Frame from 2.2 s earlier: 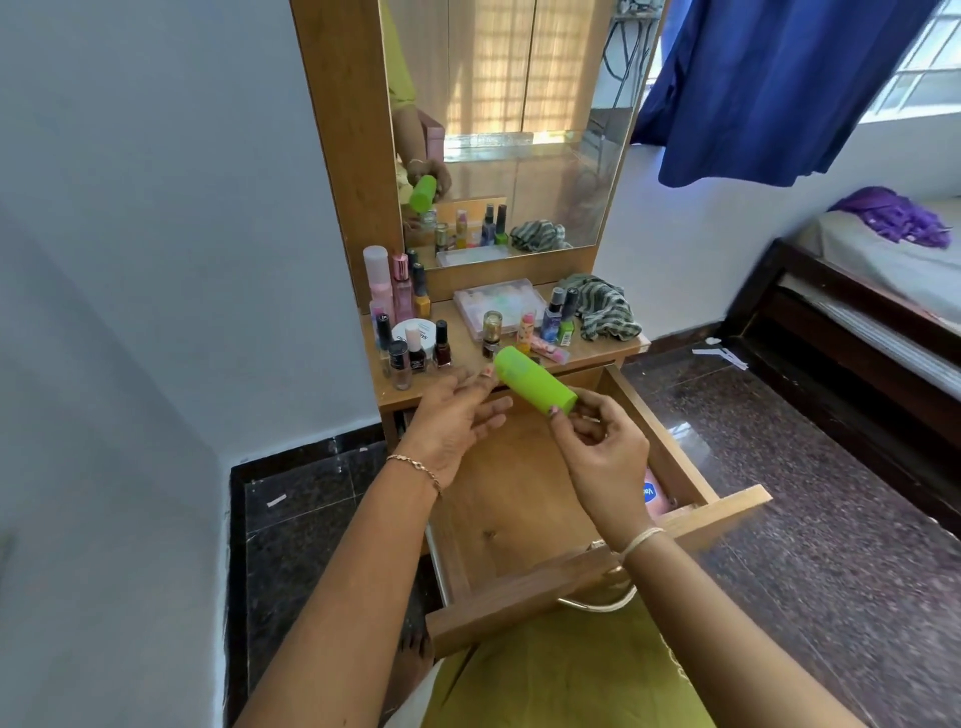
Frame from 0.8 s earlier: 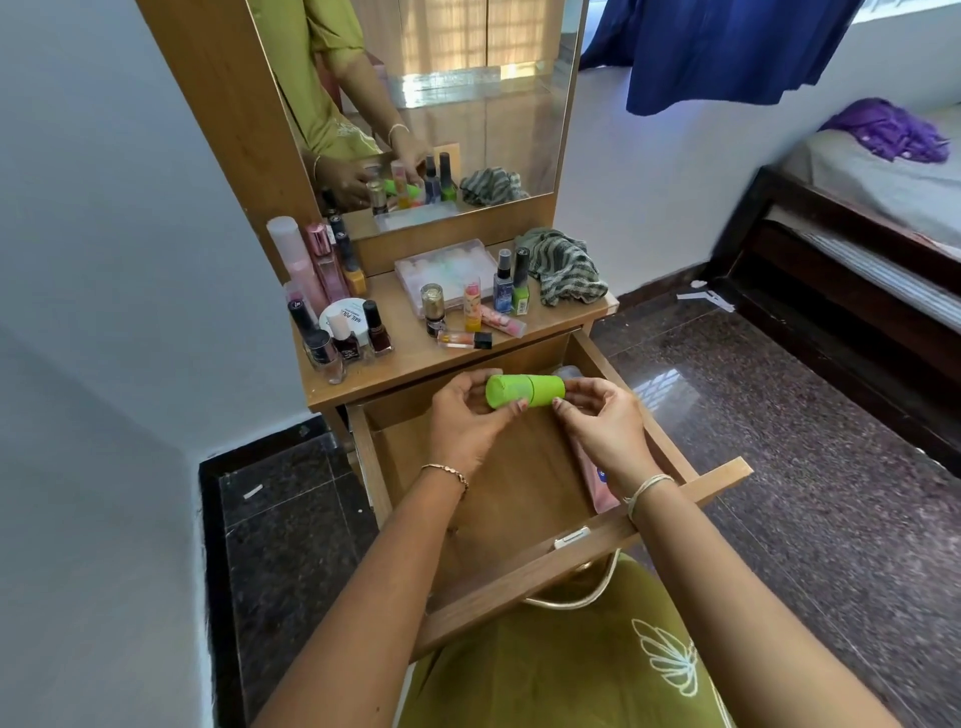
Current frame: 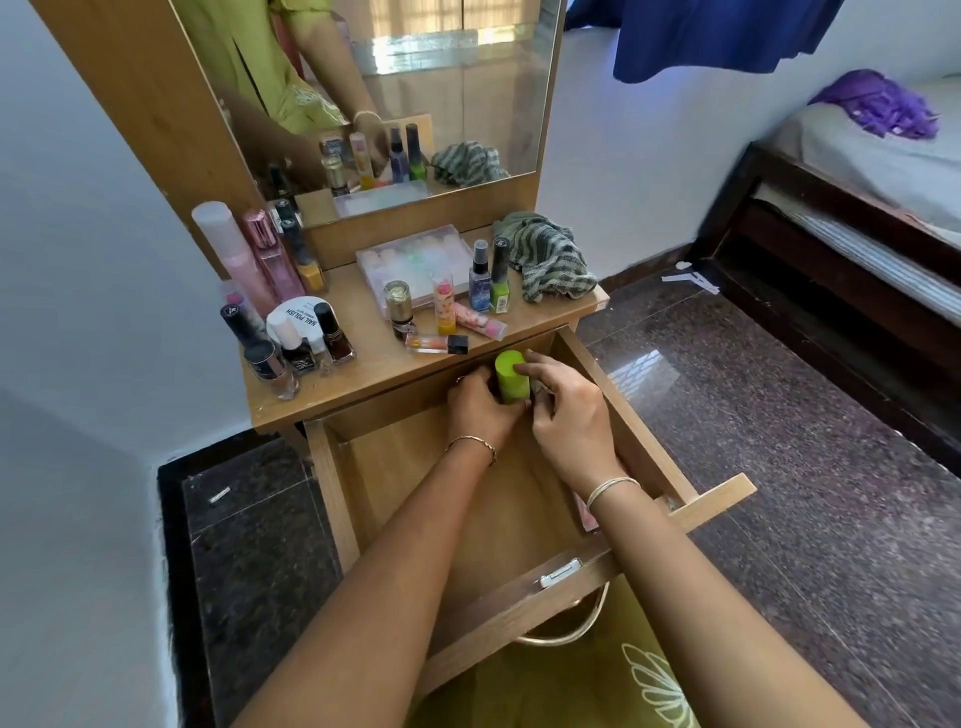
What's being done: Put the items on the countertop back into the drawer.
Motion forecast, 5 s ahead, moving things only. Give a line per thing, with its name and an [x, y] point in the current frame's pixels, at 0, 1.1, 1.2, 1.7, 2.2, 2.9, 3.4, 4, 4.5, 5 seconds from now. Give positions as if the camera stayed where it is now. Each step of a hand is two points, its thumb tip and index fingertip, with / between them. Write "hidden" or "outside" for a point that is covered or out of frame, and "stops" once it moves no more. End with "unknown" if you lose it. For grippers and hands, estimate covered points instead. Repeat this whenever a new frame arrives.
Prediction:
greyish nail polish with tall black cap: [245, 333] [245, 333] [245, 333] [243, 324] [225, 342] [514, 401] [531, 408] stops
glitter nail polish with short black cap: [273, 371] [273, 371] [273, 371] [267, 366] [311, 379] [549, 412] [547, 426] [541, 427] [541, 428] hidden
left hand: [528, 398]/[506, 381] [206, 361]/[191, 349] [186, 344]/[165, 318] [254, 343]/[235, 299] [234, 346]/[214, 311] [517, 406]/[510, 383] [532, 407]/[526, 386] [498, 417]/[504, 397] [524, 460]/[526, 440] [388, 363]/[384, 363]
right hand: [545, 395]/[521, 368] [378, 372]/[367, 329] [312, 381]/[299, 323] [265, 383]/[255, 342] [312, 393]/[301, 342] [558, 420]/[548, 391] [563, 430]/[548, 404] [544, 443]/[549, 411] [552, 439]/[548, 413] [474, 368]/[476, 343]

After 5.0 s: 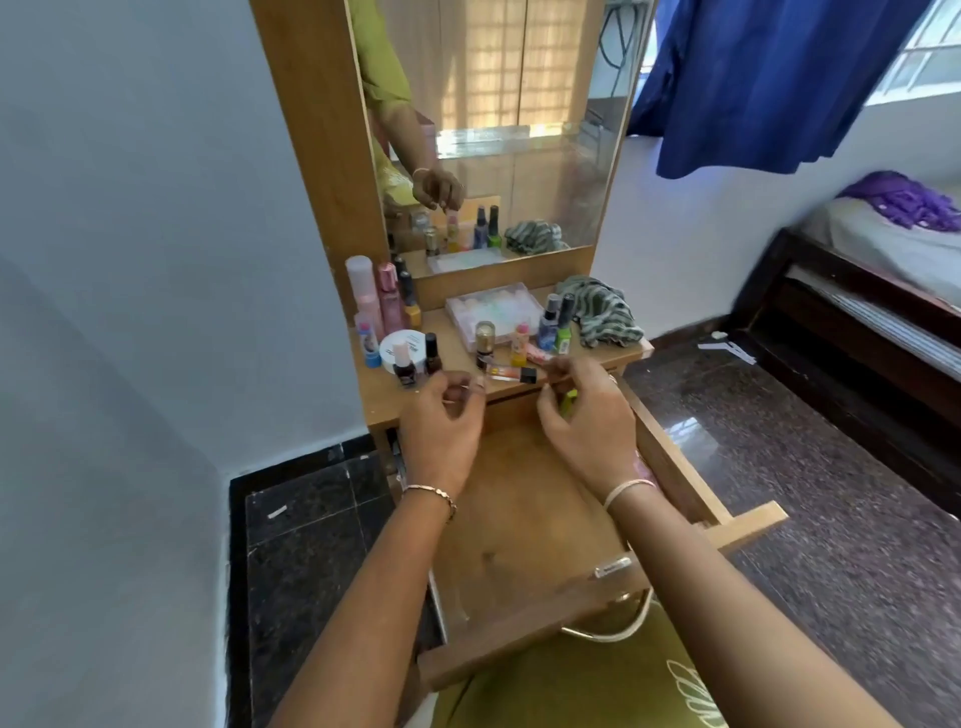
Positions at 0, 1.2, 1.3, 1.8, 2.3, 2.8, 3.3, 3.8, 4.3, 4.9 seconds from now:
dark nail polish with white cap: [404, 366] [434, 379] [466, 400] [572, 477] [599, 479] stops
dark red nail polish with black cap: [432, 356] [498, 395] [534, 424] [610, 495] stops
yellow nail polish with black cap: [411, 305] [411, 305] [411, 305] [411, 305] [411, 305] [411, 305] [411, 305] [411, 305] [411, 305] [405, 282]
left hand: [481, 379]/[480, 378] [433, 374]/[422, 347] [470, 394]/[454, 367] [573, 479]/[576, 456] [605, 480]/[606, 461] [612, 482]/[609, 465] [569, 478]/[573, 457] [499, 401]/[496, 387] [384, 332]/[350, 308] [375, 330]/[351, 318]
right hand: [545, 389]/[548, 370] [507, 388]/[499, 351] [544, 418]/[539, 376] [618, 497]/[614, 474] [628, 493]/[618, 477] [622, 491]/[623, 481] [628, 497]/[629, 494] [551, 429]/[544, 414] [407, 309]/[390, 268] [405, 287]/[398, 265]

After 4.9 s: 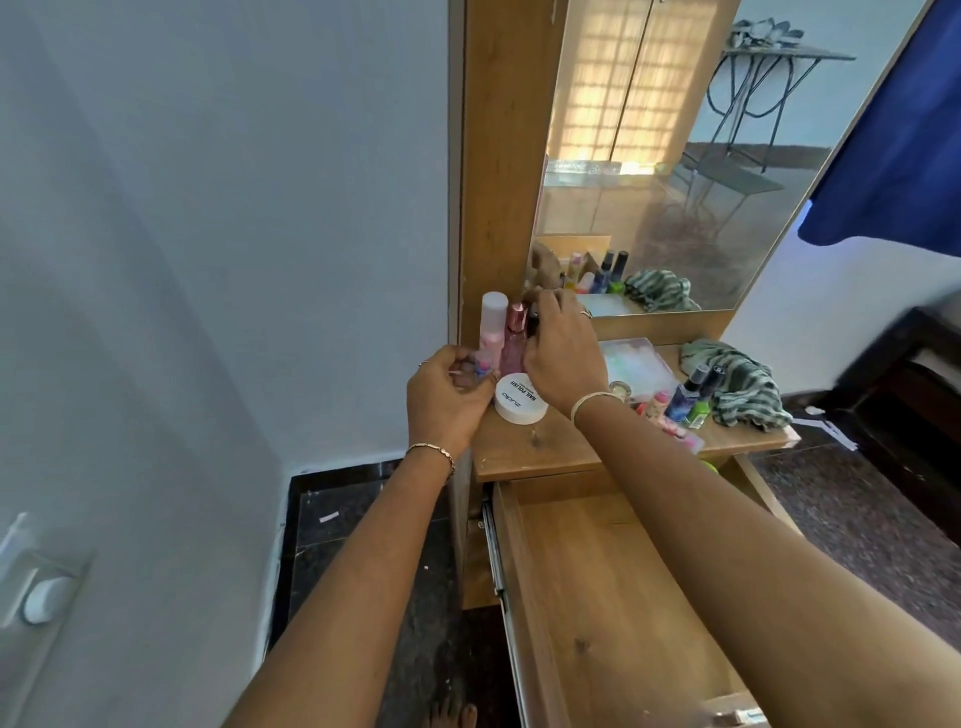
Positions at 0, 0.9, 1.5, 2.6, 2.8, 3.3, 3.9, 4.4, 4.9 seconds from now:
blue lip balm with purple cap: [480, 368] [558, 402] [706, 612] [725, 634] [723, 650] [748, 672] stops
yellow nail polish with black cap: [533, 324] [624, 371] [770, 641] [767, 659] [765, 658] [767, 646] stops
nail polish with gold cap: [619, 393] [619, 393] [619, 393] [619, 393] [619, 393] [619, 393] [619, 393] [614, 396] [630, 462]
peach lip gloss with black cap: [633, 442] [633, 442] [633, 442] [633, 442] [633, 442] [633, 442] [633, 442] [631, 442] [680, 447]
left hand: [501, 373]/[480, 357] [574, 395]/[554, 374] [710, 618]/[714, 594] [732, 639]/[745, 617] [734, 658]/[746, 632] [756, 689]/[766, 660] [673, 504]/[683, 480] [623, 411]/[633, 382] [643, 466]/[628, 429]
right hand: [538, 333]/[533, 307] [652, 359]/[648, 336] [803, 638]/[788, 618] [785, 656]/[770, 641] [775, 653]/[766, 634] [811, 650]/[776, 616] [741, 506]/[725, 487] [654, 447]/[654, 432] [702, 475]/[701, 459]

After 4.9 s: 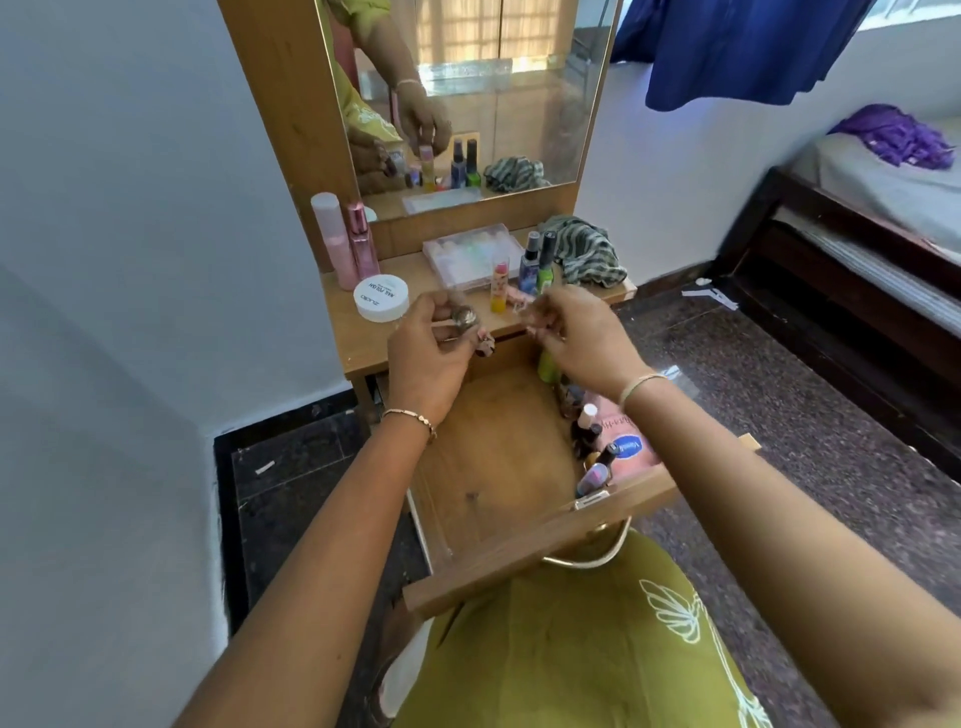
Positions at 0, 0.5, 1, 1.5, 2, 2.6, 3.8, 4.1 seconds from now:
nail polish with gold cap: [473, 330] [535, 436] [548, 482] [554, 488] stops
peach lip gloss with black cap: [526, 312] [578, 418] [580, 470] [578, 480] stops
orange lip balm with pink cap: [499, 287] [499, 287] [499, 287] [499, 287] [499, 287] [497, 279] [532, 412] [549, 413]
pink lip balm tube: [518, 296] [518, 296] [518, 296] [518, 296] [518, 296] [525, 303] [583, 419] [583, 443]
left hand: [481, 330]/[462, 299] [541, 449]/[540, 418] [555, 495]/[562, 462] [557, 504]/[570, 470] [542, 472]/[558, 434] [505, 287]/[496, 245] [541, 416]/[534, 403] [559, 420]/[555, 407]
right hand: [540, 330]/[539, 317] [587, 417]/[575, 408] [582, 462]/[567, 455] [584, 474]/[568, 467] [586, 428]/[571, 426] [542, 303]/[549, 289] [602, 415]/[594, 402] [594, 438]/[583, 421]

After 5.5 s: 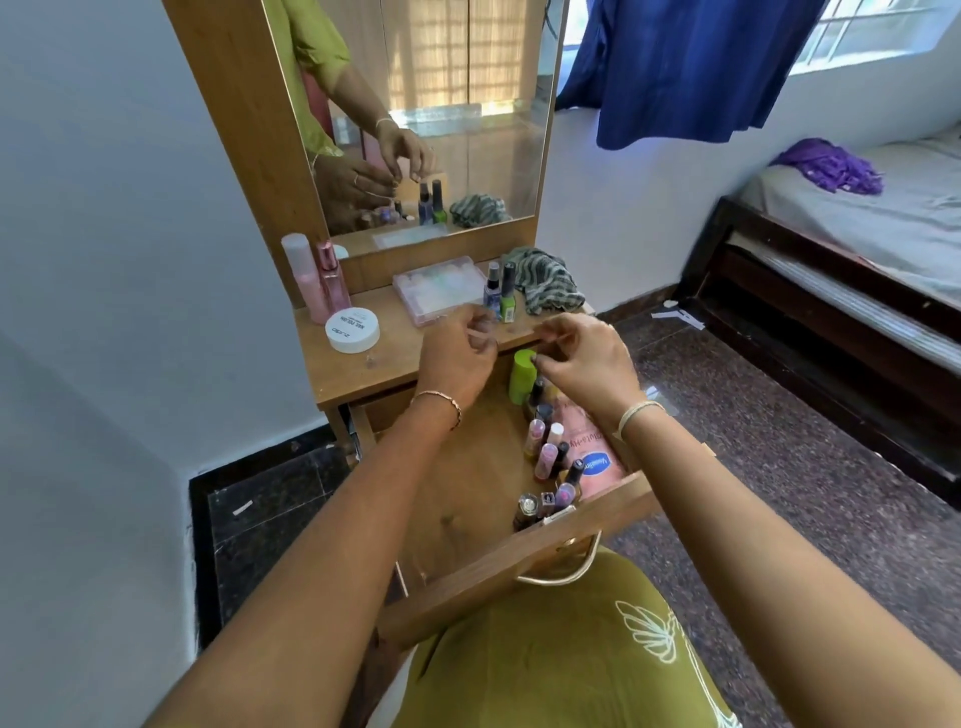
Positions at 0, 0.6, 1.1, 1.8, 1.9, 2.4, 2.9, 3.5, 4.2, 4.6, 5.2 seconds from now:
blue nail polish bottle: [493, 291] [490, 283] [493, 325] [497, 395] [502, 395] [514, 392] stops
green nail polish with black cap: [508, 294] [507, 289] [529, 312] [521, 403] [522, 405] stops
round white jar: [353, 329] [353, 329] [353, 329] [353, 329] [353, 329] [353, 329] [353, 329] [352, 328] [394, 335] [465, 429] [485, 514]
left hand: [490, 341]/[492, 318] [491, 299]/[491, 277] [499, 323]/[487, 306] [502, 396]/[496, 380] [504, 396]/[498, 379] [515, 393]/[514, 379] [497, 388]/[497, 369] [377, 338]/[314, 316] [417, 350]/[370, 321] [481, 465]/[457, 401] [485, 540]/[488, 482]
right hand: [536, 356]/[534, 335] [511, 290]/[511, 258] [531, 308]/[539, 285] [525, 397]/[529, 381] [524, 400]/[530, 386] [525, 398]/[535, 395] [525, 388]/[536, 380] [392, 339]/[393, 298] [421, 328]/[420, 303] [488, 411]/[489, 413] [496, 471]/[500, 476]

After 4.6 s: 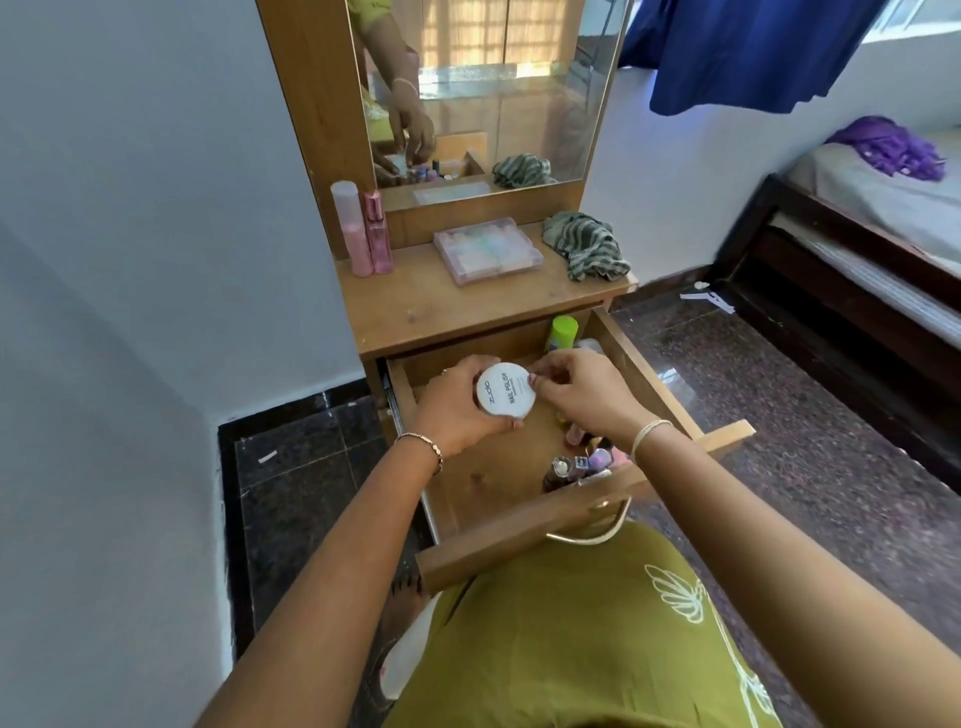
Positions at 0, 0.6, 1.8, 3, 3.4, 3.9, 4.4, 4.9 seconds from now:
round white jar: [505, 392] [517, 477] [515, 485] stops
pink bottle with frosted cap: [353, 228] [353, 228] [353, 228] [391, 293] [459, 447] [457, 482] stops
left hand: [520, 428]/[498, 364] [517, 501]/[521, 446] [371, 255]/[331, 222] [408, 304]/[396, 287] [434, 427]/[441, 405] [432, 423]/[445, 405] [409, 371]/[418, 363] [393, 247]/[365, 212]
right hand: [530, 376]/[530, 377] [532, 436]/[533, 442] [417, 282]/[415, 259] [395, 325]/[400, 241] [468, 442]/[452, 389] [466, 465]/[445, 426] [469, 390]/[453, 368] [432, 246]/[412, 220]

